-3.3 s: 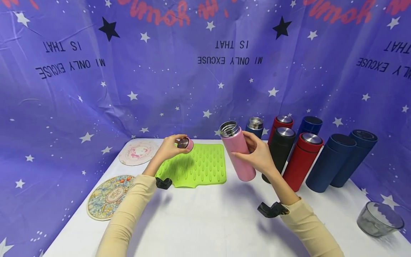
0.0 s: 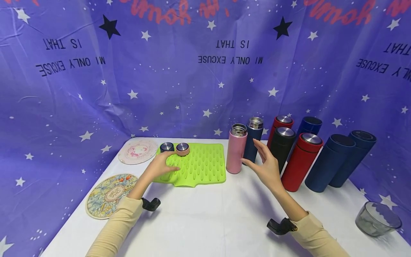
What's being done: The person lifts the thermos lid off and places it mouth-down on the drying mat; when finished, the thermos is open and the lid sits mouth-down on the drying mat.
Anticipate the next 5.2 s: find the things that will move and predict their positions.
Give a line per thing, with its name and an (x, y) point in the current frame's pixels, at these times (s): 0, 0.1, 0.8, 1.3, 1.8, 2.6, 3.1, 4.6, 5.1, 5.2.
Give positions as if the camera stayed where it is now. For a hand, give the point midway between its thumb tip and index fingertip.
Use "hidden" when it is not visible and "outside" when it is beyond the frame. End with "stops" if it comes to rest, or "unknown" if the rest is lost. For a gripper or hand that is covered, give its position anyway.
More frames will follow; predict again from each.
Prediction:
red thermos body: (301, 166) (301, 166) (301, 166) (301, 166) (301, 166) (303, 167) (301, 170) (239, 163) (238, 169) (237, 169)
red thermos lid: (311, 141) (311, 141) (311, 141) (311, 141) (311, 141) (312, 143) (312, 144) (222, 151) (215, 165) (215, 165)
left hand: (177, 161) (175, 166) (172, 176) (173, 176) (173, 176) (173, 176) (175, 169) (215, 157) (218, 168) (218, 167)
right hand: (248, 151) (251, 153) (273, 160) (308, 157) (314, 155) (309, 157) (309, 160) (233, 163) (228, 170) (229, 171)

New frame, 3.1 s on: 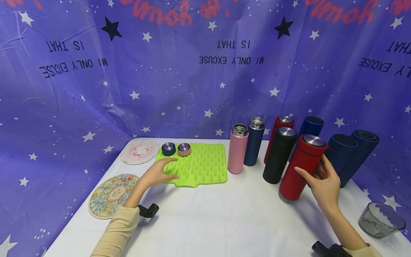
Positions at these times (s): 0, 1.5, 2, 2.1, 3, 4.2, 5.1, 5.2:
red thermos body: (301, 171) (239, 163) (238, 169) (238, 170) (243, 171) stops
red thermos lid: (313, 144) (222, 151) (216, 165) stops
left hand: (176, 169) (215, 158) (219, 168) (219, 167) (218, 167) stops
right hand: (310, 160) (234, 163) (229, 170) (229, 171) (233, 173) stops

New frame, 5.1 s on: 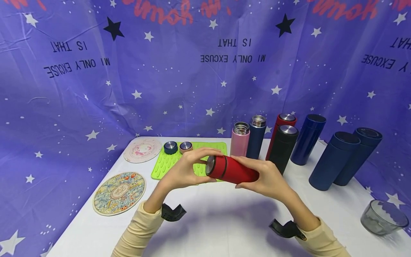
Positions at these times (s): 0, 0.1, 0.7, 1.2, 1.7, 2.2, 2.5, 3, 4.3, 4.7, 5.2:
red thermos body: (241, 171) (241, 170) (242, 173) (243, 169) (242, 172) (243, 169) (242, 170) (242, 171) (241, 160) (246, 166) (250, 168)
red thermos lid: (215, 166) (215, 165) (215, 168) (215, 162) (216, 165) (214, 161) (216, 164) (215, 165) (207, 153) (202, 149) (201, 146)
left hand: (217, 169) (216, 167) (217, 171) (216, 163) (218, 168) (216, 163) (217, 166) (216, 167) (207, 153) (202, 150) (203, 147)
right hand: (234, 174) (234, 173) (233, 175) (233, 172) (234, 175) (233, 171) (234, 173) (234, 174) (239, 164) (241, 161) (250, 157)

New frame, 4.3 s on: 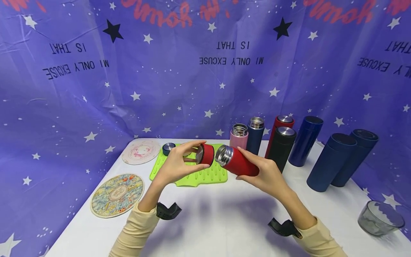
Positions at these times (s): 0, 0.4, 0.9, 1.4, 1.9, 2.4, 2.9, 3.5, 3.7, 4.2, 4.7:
red thermos body: (240, 161) (245, 166) (249, 167) (248, 163) (243, 158) (241, 157) (240, 157) stops
red thermos lid: (205, 154) (200, 150) stops
left hand: (206, 155) (201, 151) (201, 148) (202, 145) (203, 146) (203, 147) (202, 147) (194, 159) (188, 166) (178, 179) (177, 179)
right hand: (238, 165) (239, 162) (248, 158) (249, 156) (246, 155) (244, 155) (243, 154) (258, 158) (266, 158) (289, 151) (283, 150)

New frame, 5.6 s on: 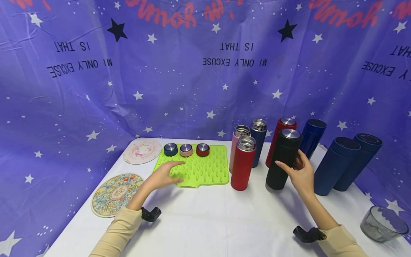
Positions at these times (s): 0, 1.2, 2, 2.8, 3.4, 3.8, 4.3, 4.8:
black thermos body: (283, 163) (247, 174) (244, 180) (247, 175) (245, 178) (246, 176) (249, 173) (247, 178)
black thermos lid: (290, 138) (225, 161) (216, 175) (218, 166) (218, 171) (218, 168) (219, 165) (220, 172)
left hand: (183, 172) (220, 166) (217, 178) (220, 167) (220, 175) (221, 171) (222, 166) (220, 174)
right hand: (287, 154) (239, 173) (234, 180) (237, 175) (236, 178) (236, 177) (239, 174) (238, 178)

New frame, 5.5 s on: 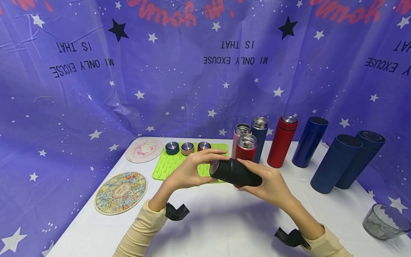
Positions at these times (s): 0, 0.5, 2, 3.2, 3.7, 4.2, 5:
black thermos body: (246, 175) (248, 172) (248, 174) (252, 162) (270, 161) (276, 157) (266, 158)
black thermos lid: (220, 169) (221, 165) (221, 168) (209, 153) (207, 148) (212, 145) (222, 148)
left hand: (222, 171) (223, 167) (221, 171) (211, 153) (209, 148) (215, 145) (223, 148)
right hand: (239, 175) (241, 173) (240, 176) (252, 165) (272, 155) (279, 150) (269, 152)

